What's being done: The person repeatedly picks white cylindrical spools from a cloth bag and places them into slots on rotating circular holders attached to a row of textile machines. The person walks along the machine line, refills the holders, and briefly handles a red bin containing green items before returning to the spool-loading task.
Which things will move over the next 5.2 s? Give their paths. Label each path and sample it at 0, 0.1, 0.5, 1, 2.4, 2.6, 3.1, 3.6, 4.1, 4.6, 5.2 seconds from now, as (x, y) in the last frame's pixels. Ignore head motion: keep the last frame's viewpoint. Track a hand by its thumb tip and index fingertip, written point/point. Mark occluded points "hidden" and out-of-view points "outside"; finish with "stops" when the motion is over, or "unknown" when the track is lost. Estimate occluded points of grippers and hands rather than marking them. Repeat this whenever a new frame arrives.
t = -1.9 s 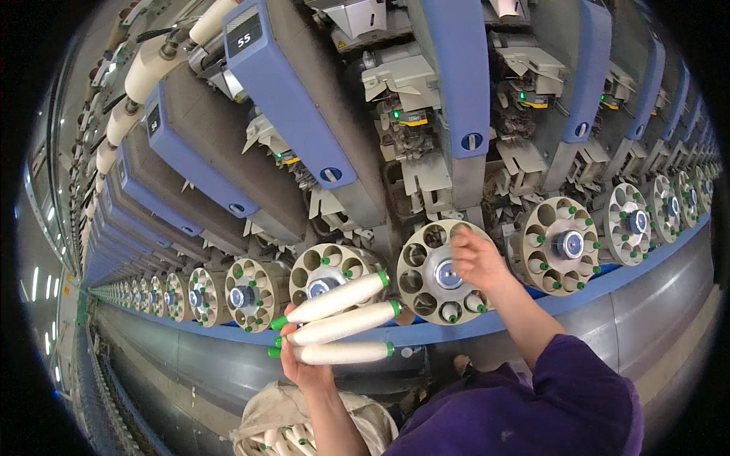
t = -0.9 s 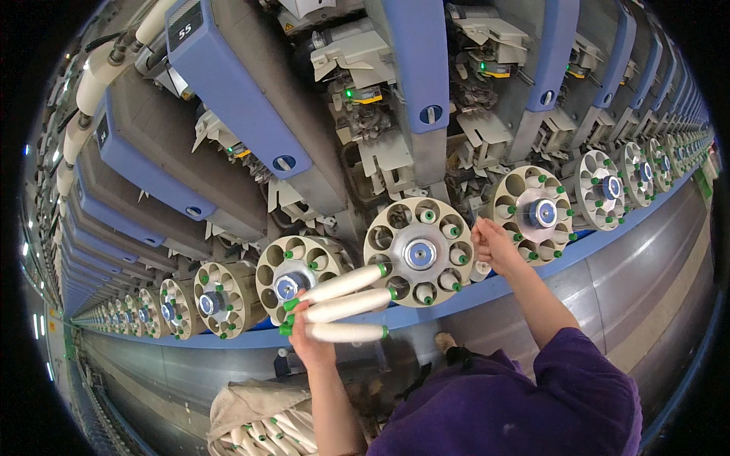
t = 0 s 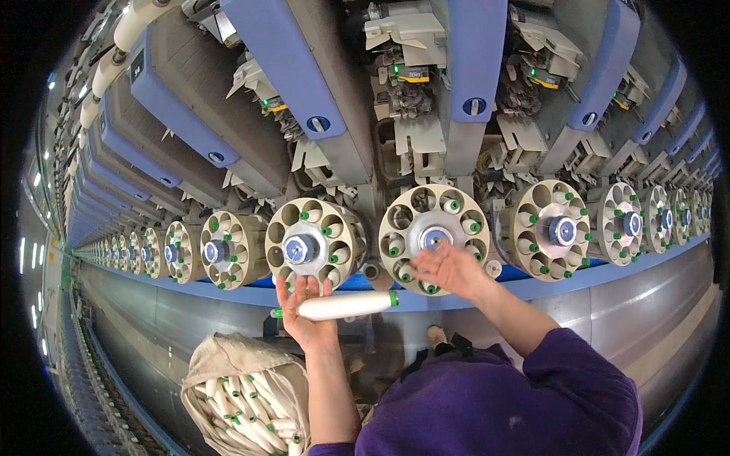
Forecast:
cloth bag of spools: (249, 399) (249, 399) (249, 399) (249, 399) (249, 399) (255, 408) (239, 417) (234, 414) (224, 411) (175, 352) (175, 352)
bunch of white spools: (342, 306) (343, 302) (356, 227) (394, 259) hidden hidden hidden hidden hidden hidden hidden
bunch of white spools: hidden hidden hidden hidden hidden hidden hidden (271, 414) (243, 387) (239, 385) (218, 304)
left hand: (293, 295)/(277, 278) (288, 291)/(279, 276) (316, 219)/(333, 217) (393, 276)/(381, 254) (271, 397)/(261, 392) outside/(251, 452) outside/(250, 452) (261, 449)/(252, 435) (244, 437)/(240, 425) (219, 376)/(224, 369) (183, 299)/(190, 285)
right hand: (446, 239)/(435, 249) (467, 218)/(464, 229) (451, 274)/(448, 280) (440, 236)/(440, 232) (429, 212)/(434, 208) (310, 316)/(314, 313) (260, 436)/(248, 435) (291, 416)/(265, 396) (257, 407)/(249, 391) (254, 399)/(245, 385) (248, 278)/(237, 314)

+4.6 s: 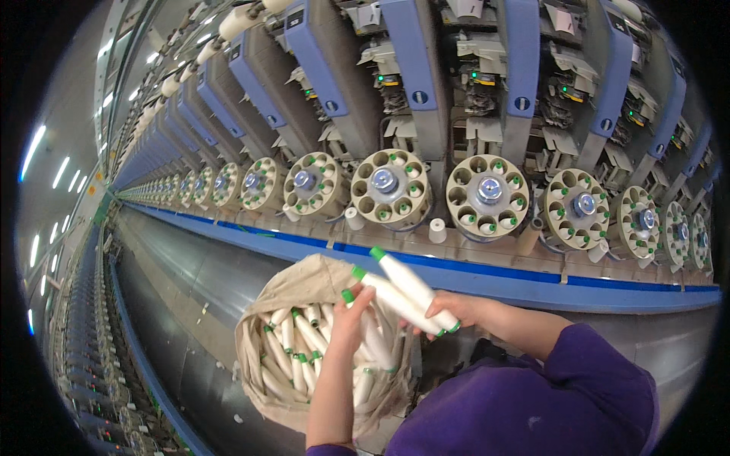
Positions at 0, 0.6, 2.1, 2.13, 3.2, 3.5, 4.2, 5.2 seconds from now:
bunch of white spools: (394, 306) (427, 195) (417, 191) (418, 190) (428, 186) (431, 190) (433, 190) (426, 247)
left hand: (366, 293)/(366, 290) (386, 180)/(395, 171) (369, 180)/(385, 180) (371, 180)/(387, 179) (379, 178)/(395, 173) (379, 180)/(398, 175) (383, 178)/(401, 173) (431, 219)/(430, 220)
right hand: (429, 313)/(401, 306) (465, 181)/(440, 213) (517, 163)/(509, 158) (501, 167)/(493, 165) (532, 159)/(527, 155) (483, 182)/(478, 171) (551, 145)/(547, 148) (496, 198)/(497, 193)

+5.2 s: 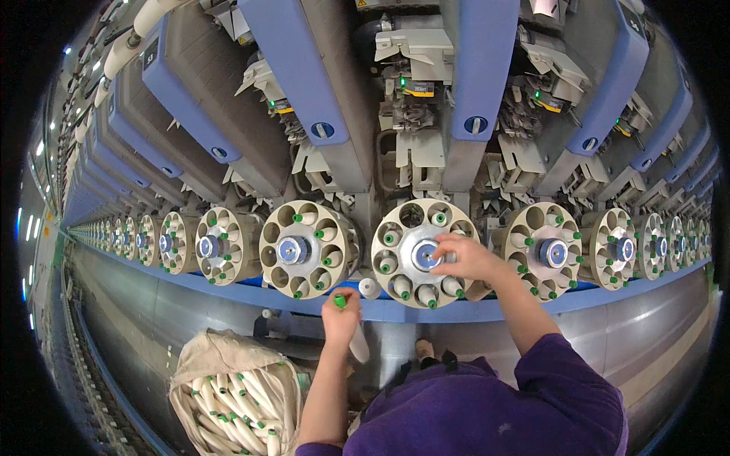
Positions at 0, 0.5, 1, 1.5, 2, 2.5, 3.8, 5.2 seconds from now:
bunch of white spools: (354, 333) (388, 273) (388, 292) (383, 308) (395, 290) hidden hidden hidden
bunch of white spools: hidden hidden hidden (339, 359) (365, 348) (268, 382) (197, 395) (207, 283)
left hand: (356, 294)/(355, 294) (402, 284)/(399, 274) (409, 339)/(406, 328) (388, 362)/(391, 353) (364, 305)/(363, 297) (223, 369)/(232, 363) (196, 392)/(196, 381) (172, 281)/(180, 275)
right hand: (437, 266)/(438, 255) (424, 257)/(422, 255) (406, 270)/(411, 283) (377, 273)/(394, 278) (444, 253)/(451, 247) (327, 393)/(345, 393) (174, 372)/(182, 365) (292, 211)/(289, 223)

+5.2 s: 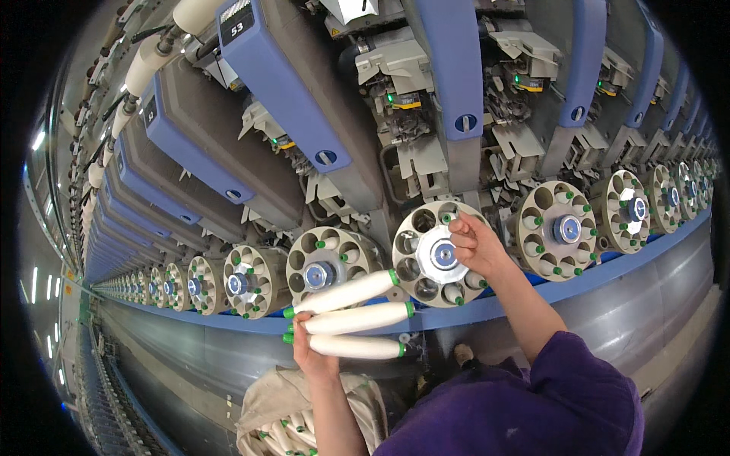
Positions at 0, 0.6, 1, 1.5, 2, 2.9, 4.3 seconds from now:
bunch of white spools: (351, 318) (343, 317) (369, 302) (401, 296) (375, 318) (423, 290) hidden
left hand: (293, 328)/(306, 318) (289, 326)/(301, 317) (307, 304)/(321, 294) (386, 279)/(381, 258) (319, 308)/(316, 298) (424, 297)/(396, 288) (331, 355)/(322, 351)
right hand: (457, 208)/(456, 222) (415, 283)/(421, 296) (415, 273)/(402, 279) (449, 237)/(451, 260) (436, 254)/(440, 272) (429, 291)/(419, 307) (458, 221)/(459, 204)

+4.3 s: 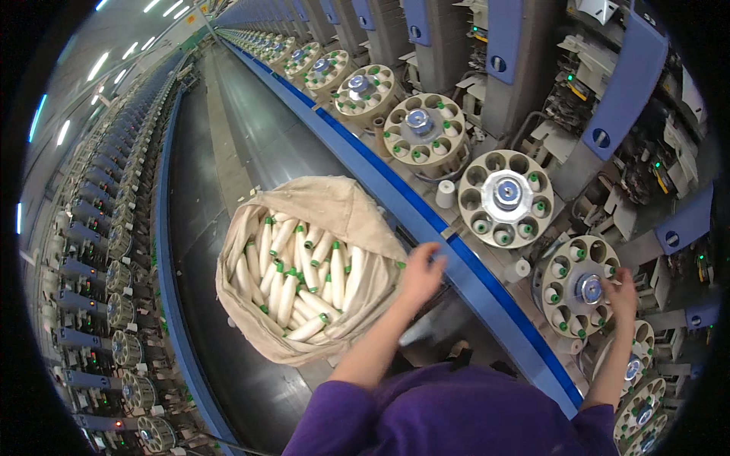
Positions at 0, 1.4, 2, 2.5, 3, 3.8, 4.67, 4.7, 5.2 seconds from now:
bunch of white spools: hidden (302, 247) (387, 152) (401, 135) (410, 138) (439, 159) (430, 182) (430, 184) (475, 175)
left hand: (442, 257)/(436, 246) (269, 204)/(285, 209) (339, 127)/(357, 126) (356, 109)/(374, 110) (373, 112)/(390, 111) (430, 121)/(432, 107) (394, 136)/(404, 135) (395, 138)/(405, 136) (471, 184)/(466, 166)
right hand: (607, 278)/(616, 271) (316, 211)/(308, 230) (476, 166)/(472, 174) (485, 169)/(480, 172) (516, 192)/(509, 192) (457, 189)/(453, 205) (468, 217)/(471, 224) (472, 217)/(474, 224) (573, 193)/(565, 212)

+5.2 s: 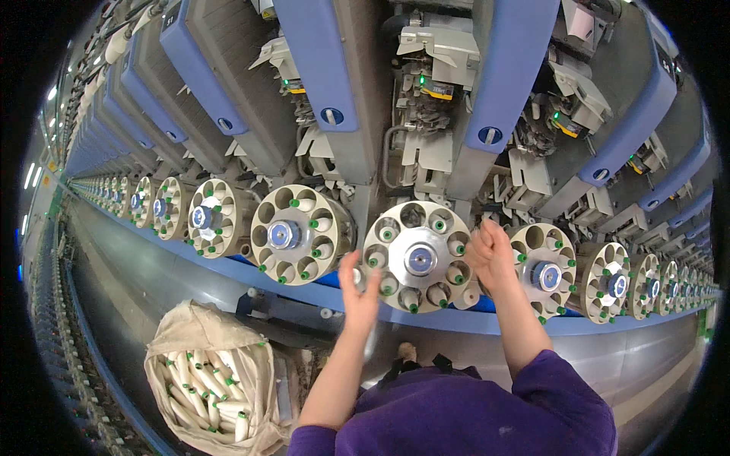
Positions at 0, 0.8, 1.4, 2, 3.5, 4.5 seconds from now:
bunch of white spools: hidden hidden hidden hidden (235, 416) (202, 337)
left hand: (376, 273)/(358, 255) (314, 341)/(309, 333) (381, 313)/(369, 293) (361, 345)/(349, 329) (235, 405)/(221, 397) (173, 322)/(184, 317)
right hand: (488, 221)/(491, 245) (430, 253)/(431, 238) (432, 252)/(427, 231) (433, 239)/(436, 241) (248, 420)/(239, 407) (206, 329)/(218, 325)

